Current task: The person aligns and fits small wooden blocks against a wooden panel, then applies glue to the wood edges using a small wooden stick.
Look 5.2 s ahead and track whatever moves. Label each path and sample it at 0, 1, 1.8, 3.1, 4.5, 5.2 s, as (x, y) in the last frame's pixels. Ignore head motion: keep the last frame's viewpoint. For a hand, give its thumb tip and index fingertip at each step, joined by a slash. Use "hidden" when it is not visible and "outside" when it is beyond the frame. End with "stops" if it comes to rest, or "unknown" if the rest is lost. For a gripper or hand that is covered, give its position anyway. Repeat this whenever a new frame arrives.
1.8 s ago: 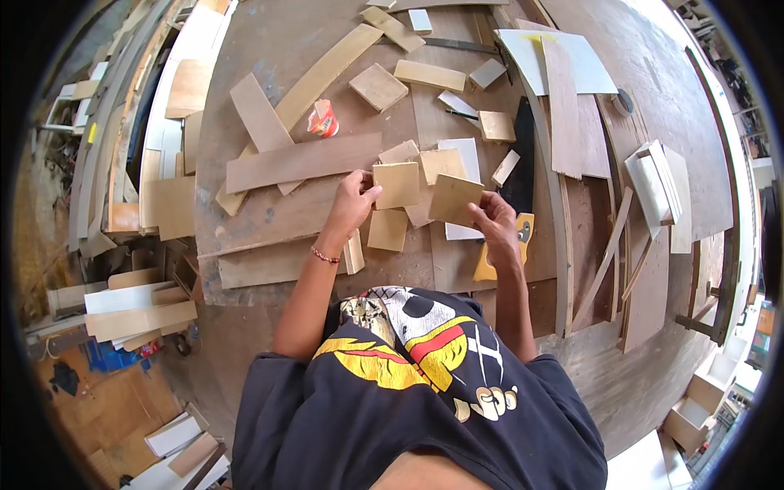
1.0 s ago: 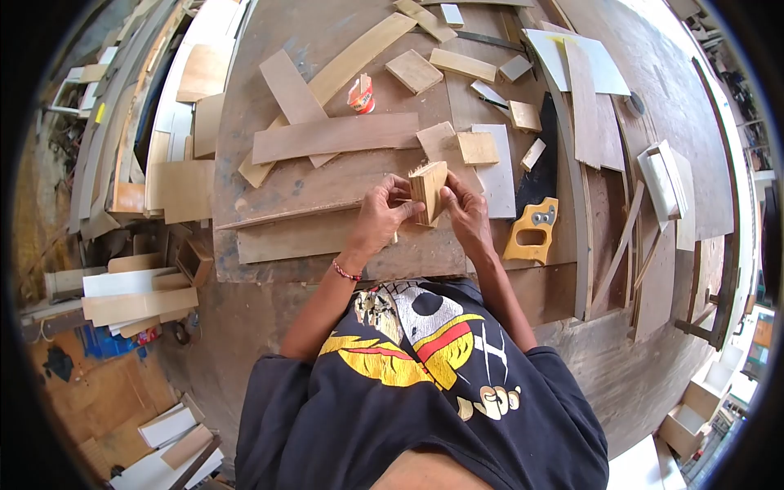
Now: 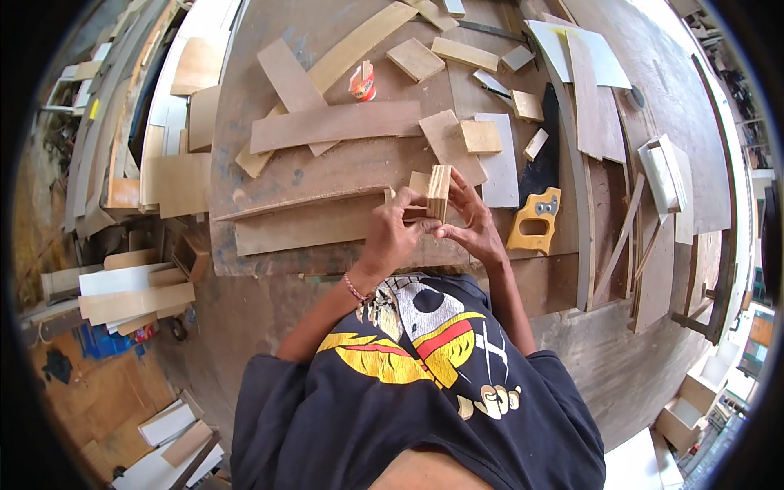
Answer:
stacked square plywood pieces: (435, 192) (411, 230) (437, 164) stops
square plywood block: (443, 192) (420, 230) (416, 255) (398, 209) stops
left hand: (436, 220)/(424, 203) (375, 206)/(371, 202) (391, 262)/(393, 257) (397, 219)/(384, 212) stops
right hand: (432, 239)/(450, 169) (412, 260)/(417, 199) (417, 283)/(413, 233) (399, 237)/(400, 186) stops

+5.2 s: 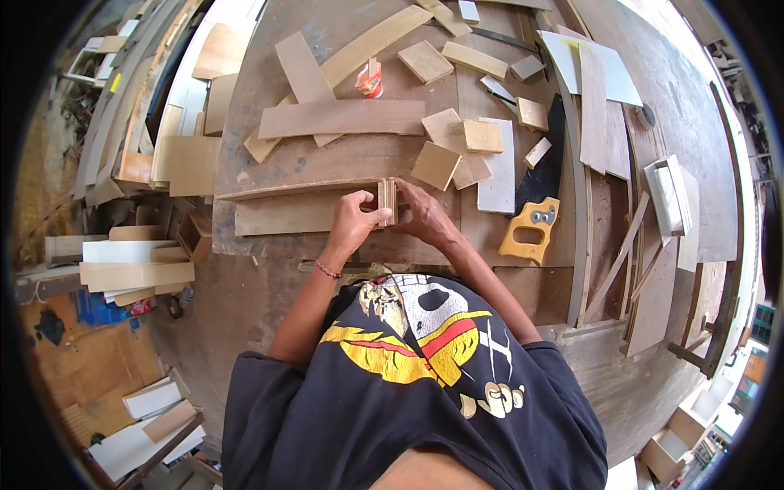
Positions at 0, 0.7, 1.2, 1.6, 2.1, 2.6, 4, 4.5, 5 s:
square plywood block: (391, 201) (390, 203) (405, 199) (441, 184) (432, 180) (419, 135) stops
square plywood block: (483, 136) (483, 136) (483, 136) (483, 136) (480, 134) (465, 160) (410, 203) (407, 233) (378, 252)
left hand: (389, 210)/(380, 207) (388, 211)/(381, 207) (401, 195)/(387, 173) (443, 177)/(431, 167) (424, 173)/(418, 156) (388, 141)/(381, 131) (358, 215)/(358, 209) (355, 243)/(360, 234) (350, 257)/(361, 250)
right hand: (390, 230)/(396, 179) (393, 229)/(395, 179) (402, 227)/(414, 171) (438, 217)/(461, 157) (500, 162)/(500, 129) (463, 186)/(476, 135) (397, 231)/(402, 184) (383, 258)/(405, 208) (352, 277)/(386, 225)

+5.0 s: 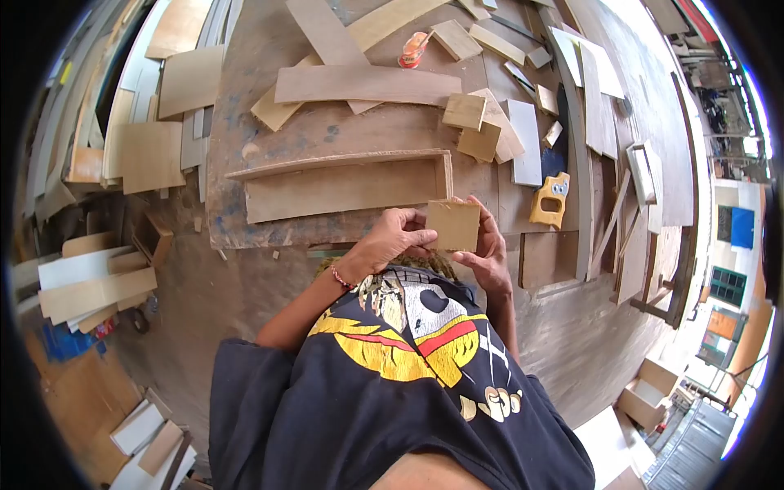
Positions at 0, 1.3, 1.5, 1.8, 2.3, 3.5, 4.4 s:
square plywood block: (464, 111) (464, 111) (464, 111) (464, 111) (464, 111) (464, 111) (465, 158)
square plywood block: (452, 225) (410, 230) (421, 226) (479, 211) (454, 177) (465, 179) (459, 187)
left hand: (435, 232)/(436, 225) (402, 233)/(403, 226) (411, 224)/(414, 219) (411, 212)/(413, 195) (443, 192)/(425, 171) (452, 186)/(424, 175) (454, 187)/(423, 187)
right hand: (454, 252)/(471, 198) (437, 227)/(449, 220) (434, 235)/(433, 226) (488, 218)/(496, 210) (461, 183)/(463, 178) (482, 182)/(486, 161) (476, 174)/(485, 162)

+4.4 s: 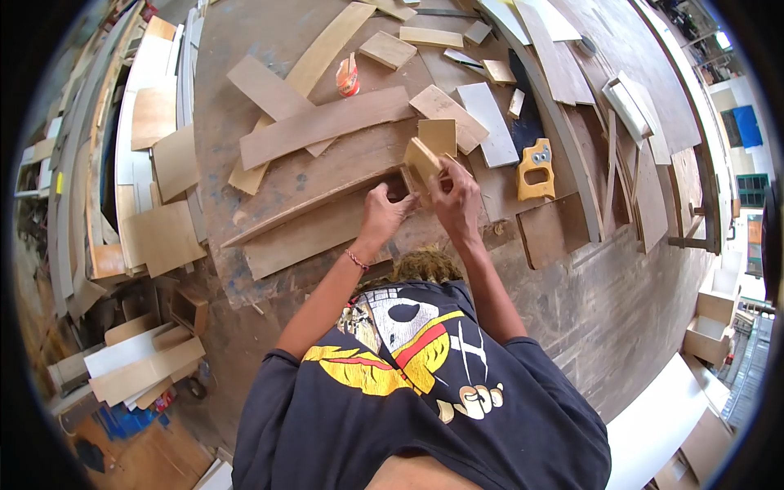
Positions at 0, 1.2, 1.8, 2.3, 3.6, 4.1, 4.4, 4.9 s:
square plywood block: (423, 163) (419, 180) (417, 177) (417, 178) (416, 176) (451, 135) (465, 112) (465, 112)
left hand: (420, 194)/(395, 203) (421, 191)/(404, 194) (419, 192)/(398, 195) (418, 190)/(396, 187) (414, 190)/(398, 187) (424, 190)/(409, 190) (401, 194)/(397, 197) (396, 223)/(389, 212)
right hand: (434, 176)/(438, 161) (418, 173)/(426, 177) (424, 180)/(409, 161) (415, 166)/(409, 165) (420, 180)/(423, 153) (468, 144)/(471, 115) (464, 148)/(468, 131) (413, 186)/(409, 193)

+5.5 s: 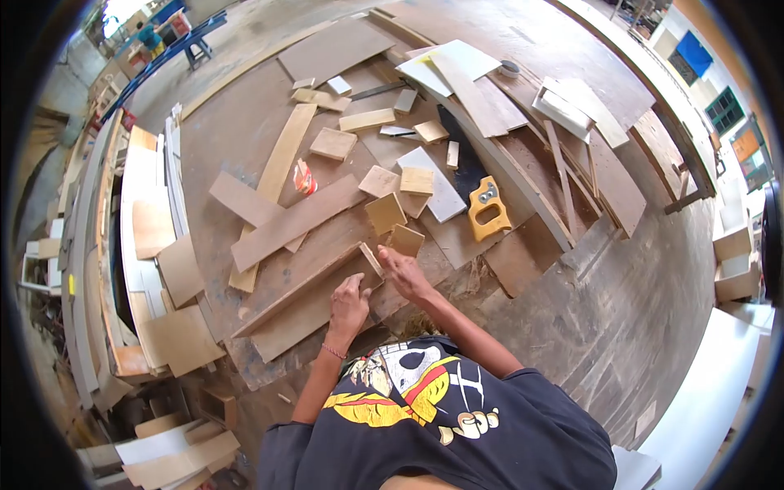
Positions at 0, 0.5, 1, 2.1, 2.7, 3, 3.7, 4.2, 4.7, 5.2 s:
stacked square plywood pieces: (385, 213) (385, 213) (391, 209) (366, 205) (396, 209) (406, 214) (408, 256) (365, 299) (378, 279) (410, 239)
square plywood block: (405, 241) (400, 243) (415, 191) (396, 193) (413, 206) (417, 210) (419, 251) (381, 256) (406, 225) (454, 164)
left hand: (368, 290)/(360, 276) (374, 231)/(368, 220) (386, 216)/(374, 192) (364, 211)/(356, 217) (399, 216)/(393, 211) (407, 222)/(398, 211) (416, 263)/(397, 265) (364, 310)/(348, 311) (373, 288)/(359, 291) (408, 255)/(392, 250)
right hand: (380, 254)/(380, 251) (409, 252)/(415, 223) (429, 183)/(425, 180) (407, 192)/(406, 176) (423, 233)/(407, 199) (429, 233)/(406, 181) (429, 262)/(404, 220) (377, 252)/(384, 246) (410, 212)/(407, 215) (446, 182)/(448, 158)

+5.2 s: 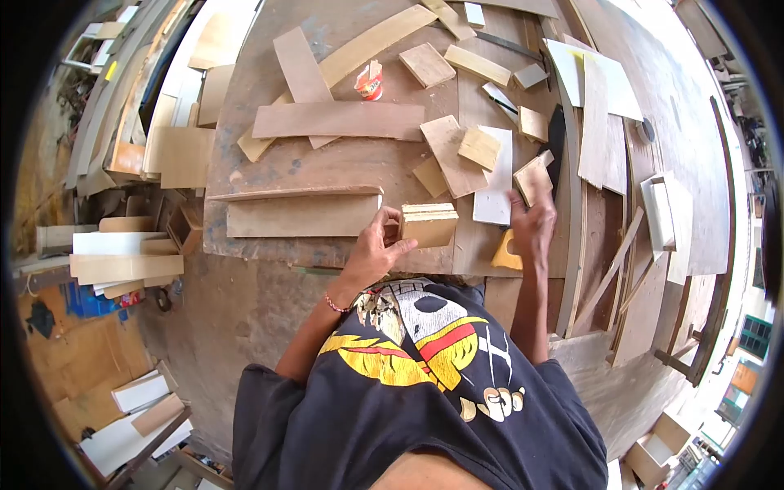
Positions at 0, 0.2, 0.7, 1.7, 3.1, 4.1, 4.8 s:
stacked square plywood pieces: (429, 225) (437, 229) (440, 219) (437, 204) (415, 227) (435, 205) (423, 206)
short rectangular wooden board: (453, 156) (453, 156) (453, 156) (453, 156) (453, 156) (473, 165) (465, 169)
left hand: (414, 241)/(403, 223) (424, 240)/(415, 224) (430, 241)/(426, 208) (430, 227)/(416, 190) (394, 224)/(405, 225) (421, 193)/(434, 194) (406, 198)/(420, 199)
right hand: (510, 194)/(530, 172) (445, 243)/(458, 196) (455, 221)/(446, 211) (444, 216)/(449, 192) (458, 191)/(474, 174) (467, 209)/(476, 177) (459, 210)/(466, 181)

